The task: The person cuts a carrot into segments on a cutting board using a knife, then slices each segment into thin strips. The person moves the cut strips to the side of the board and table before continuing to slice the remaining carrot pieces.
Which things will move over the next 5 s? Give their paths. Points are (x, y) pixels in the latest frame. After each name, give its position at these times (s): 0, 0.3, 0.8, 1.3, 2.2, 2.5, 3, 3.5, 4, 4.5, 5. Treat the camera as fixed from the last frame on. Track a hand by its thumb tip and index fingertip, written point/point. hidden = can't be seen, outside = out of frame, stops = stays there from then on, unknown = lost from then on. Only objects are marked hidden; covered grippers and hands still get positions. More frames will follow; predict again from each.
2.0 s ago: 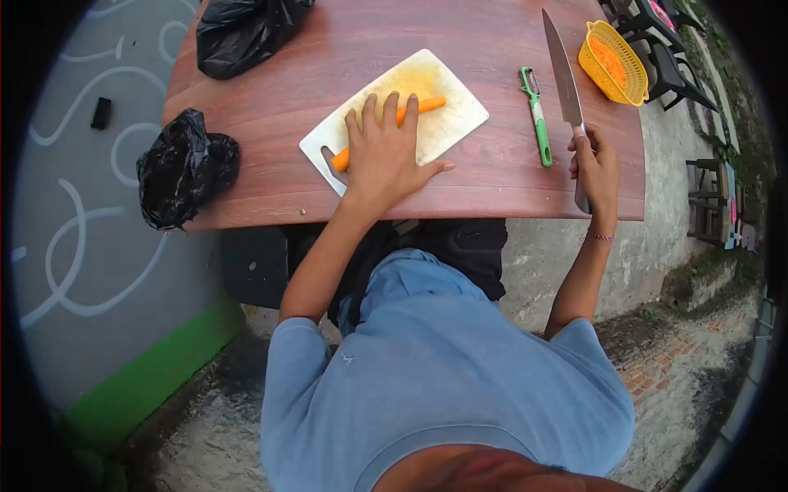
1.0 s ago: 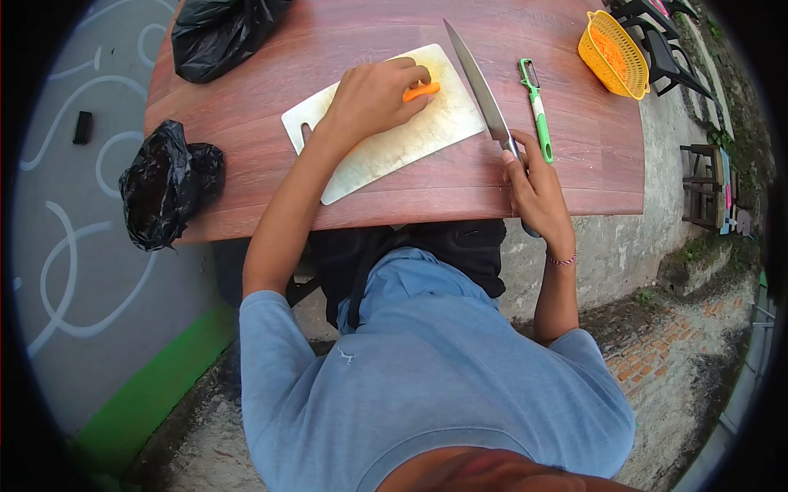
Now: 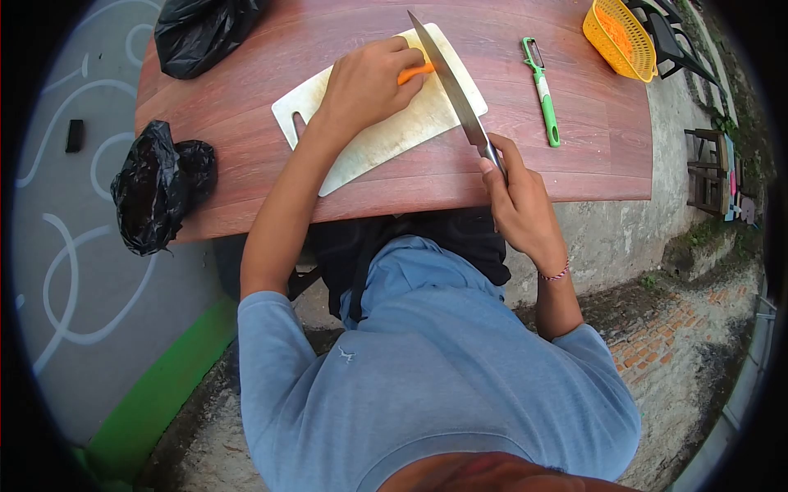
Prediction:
large steel kitchen knife: (467, 113) (465, 113) (465, 115) (441, 125) (431, 121) (428, 118) (433, 120) (404, 124) (401, 126) (399, 127) (394, 111)
peeled carrot (thick end): (401, 77) (401, 77) (391, 84) (375, 93) (373, 97) (374, 97) (351, 99) stops
left hand: (419, 77)/(416, 64) (420, 77)/(415, 64) (407, 83)/(403, 67) (397, 83)/(391, 69) (394, 87)/(394, 69) (391, 93)/(390, 72) (358, 104)/(356, 84) (367, 98)/(358, 84) (365, 99)/(359, 85) unknown
right hand: (484, 164)/(485, 144) (483, 164)/(487, 145) (485, 170)/(486, 152) (465, 182)/(466, 157) (447, 178)/(458, 169) (444, 173)/(456, 163) (454, 170)/(454, 145) (427, 186)/(425, 141) (431, 193)/(430, 154) (421, 194)/(427, 170) (411, 161)/(419, 139)

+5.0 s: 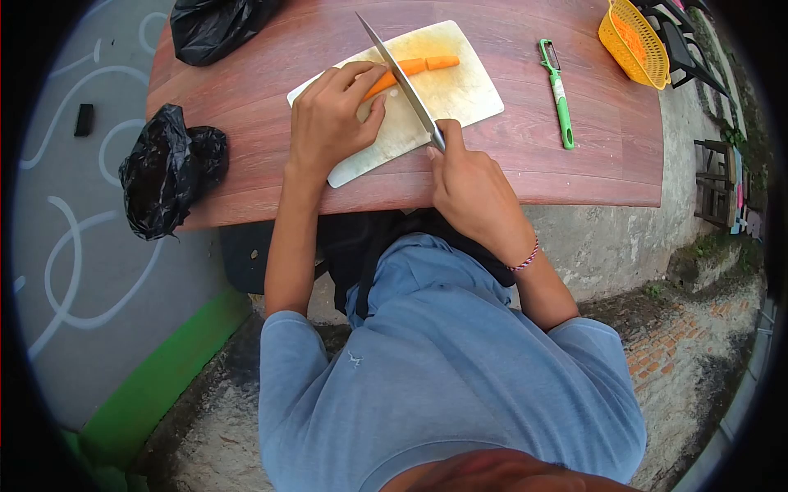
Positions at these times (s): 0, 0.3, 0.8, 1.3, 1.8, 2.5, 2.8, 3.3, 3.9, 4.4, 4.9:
large steel kitchen knife: (416, 102) (423, 111) (389, 115) (381, 116) (381, 114) (379, 112) (378, 109) (381, 109) (358, 120) (352, 118) (349, 117)
peeled carrot (thick end): (369, 91) (342, 102) (333, 110) (335, 110) (336, 107) (338, 101) (336, 100) (323, 103) (313, 111) (312, 110) (310, 105)
left hand: (380, 94)/(381, 77) (355, 103)/(351, 86) (357, 101)/(353, 86) (357, 102)/(352, 89) (357, 101)/(353, 90) (354, 99)/(347, 89) (352, 96)/(345, 84) (324, 106)/(316, 88) (331, 110)/(323, 95) (329, 110)/(323, 95) (326, 105)/(319, 95)
right hand: (431, 153)/(439, 131) (447, 162)/(448, 122) (421, 183)/(406, 122) (419, 195)/(403, 133) (414, 192)/(401, 133) (405, 176)/(393, 119) (402, 168)/(390, 116) (406, 156)/(394, 104) (389, 179)/(374, 125) (386, 187)/(370, 128) (376, 176)/(363, 127)

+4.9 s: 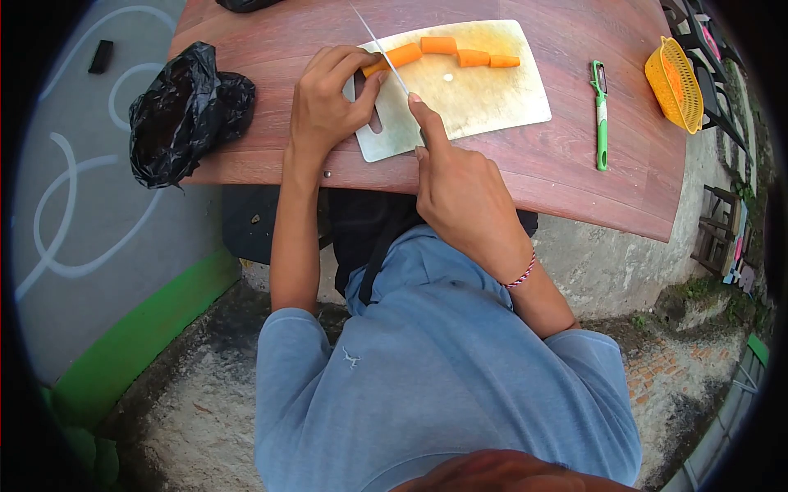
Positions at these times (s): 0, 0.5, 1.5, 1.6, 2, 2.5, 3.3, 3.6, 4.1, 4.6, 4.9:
large steel kitchen knife: (406, 91) (401, 80) (407, 91) (421, 85) (564, 104) (552, 111) (548, 110) (547, 105) (539, 102) (532, 100) (526, 103)
peeled carrot (thick end): (374, 66) (371, 59) (312, 71) (313, 71) (251, 99) stops
thin carrot tip segment: (505, 61) (505, 61) (505, 61) (505, 61) (505, 61) (505, 61) (505, 61) (501, 60) (494, 57) (487, 60) (487, 59)
short carrot segment: (474, 58) (474, 58) (474, 58) (474, 58) (474, 58) (380, 44) (317, 47) stops
short carrot segment: (438, 46) (438, 46) (438, 46) (438, 46) (446, 46) (376, 55) (299, 75) stops
left hand: (377, 74)/(373, 61) (376, 69)/(372, 52) (311, 77)/(299, 63) (312, 80)/(302, 61) (455, 65)/(445, 25) (391, 56)/(386, 41) (461, 64)/(466, 29) (515, 72)/(516, 58) (492, 71)/(486, 53) (483, 71)/(475, 55) (484, 70)/(476, 56)
right hand: (422, 158)/(418, 104) (421, 149)/(413, 95) (426, 151)/(422, 92) (443, 159)/(439, 98) (558, 150)/(573, 107) (551, 158)/(557, 114) (548, 152)/(555, 109) (551, 150)/(559, 108) (548, 149)/(547, 123) (545, 156)/(542, 128) (539, 159)/(535, 132)

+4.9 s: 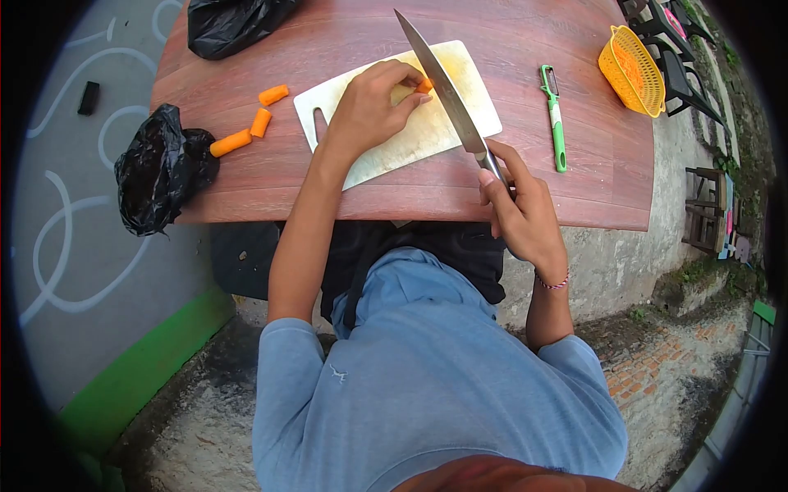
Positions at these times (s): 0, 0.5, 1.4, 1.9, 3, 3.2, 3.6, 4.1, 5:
large steel kitchen knife: (464, 123) (461, 123) (460, 127) (456, 128) (445, 132) (444, 133) (440, 126) (428, 116) (480, 125)
left hand: (424, 97)/(416, 84) (424, 100)/(412, 84) (421, 96)/(411, 85) (394, 23)/(392, 12) (461, 43)/(470, 42) (461, 44)/(469, 45) (465, 43)/(464, 39) (415, 22)/(413, 13) (421, 74)/(426, 73)
right hand: (482, 175)/(478, 149) (478, 177)/(475, 150) (478, 181)/(475, 155) (473, 185)/(475, 152) (455, 188)/(462, 155) (455, 190)/(461, 157) (448, 179)/(455, 148) (437, 164)/(443, 136) (490, 174)/(491, 151)

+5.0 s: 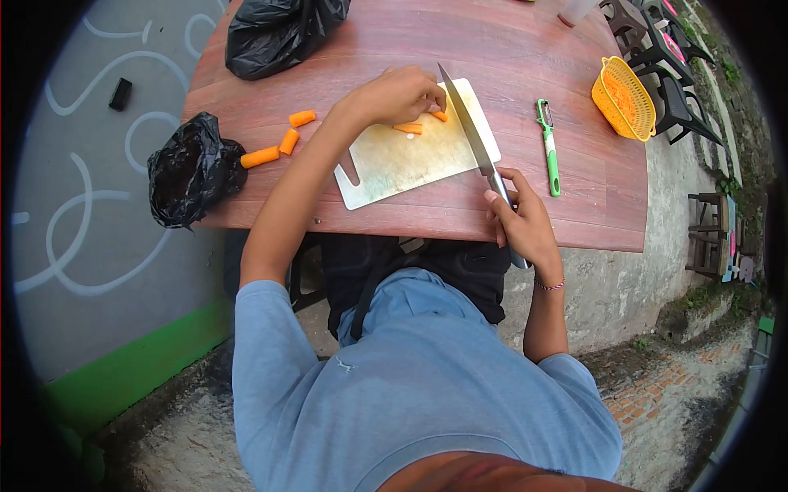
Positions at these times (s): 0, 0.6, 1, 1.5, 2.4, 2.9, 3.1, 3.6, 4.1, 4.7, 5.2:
large steel kitchen knife: (480, 153) (487, 161) (485, 159) (468, 155) (480, 158) (483, 161) (479, 160) (478, 156) (475, 158) (474, 155) (463, 141)
thin carrot tip segment: (438, 114) (441, 108) (440, 110) (447, 113) (447, 115) (448, 112) (446, 113) (451, 114) stops
left hand: (431, 108)/(435, 107) (453, 120)/(435, 97) (441, 123)/(435, 102) stops
right hand: (488, 195)/(489, 176) (498, 202)/(500, 176) (496, 205)/(500, 175) (480, 205)/(484, 163) (499, 195)/(504, 198) (501, 203)/(509, 205) (499, 200)/(507, 205) (494, 197)/(506, 206) (487, 199)/(502, 210) (488, 196)/(503, 208) (473, 183)/(488, 193)

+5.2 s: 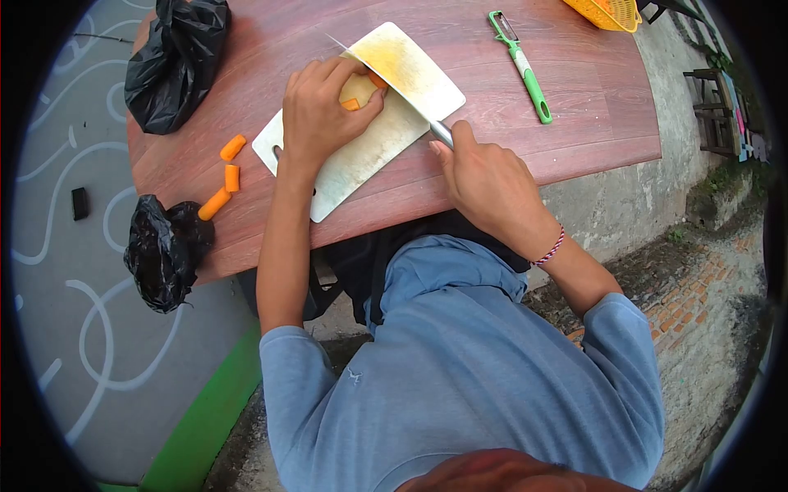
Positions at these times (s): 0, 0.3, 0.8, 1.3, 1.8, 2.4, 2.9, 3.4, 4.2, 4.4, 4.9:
large steel kitchen knife: (408, 101) (425, 108) (416, 107) (408, 105) (398, 95) (413, 106) (409, 109) (399, 108) (407, 99) (406, 100) (406, 106)
right hand: (437, 148)/(462, 150) (456, 154)/(479, 159) (449, 156)/(474, 160) (437, 152)/(464, 154) (426, 141)/(453, 144) (448, 158)/(473, 161) (440, 165)/(467, 167) (428, 161)/(455, 163) (437, 143)/(461, 146) (436, 147)/(461, 149) (434, 153)/(458, 150)

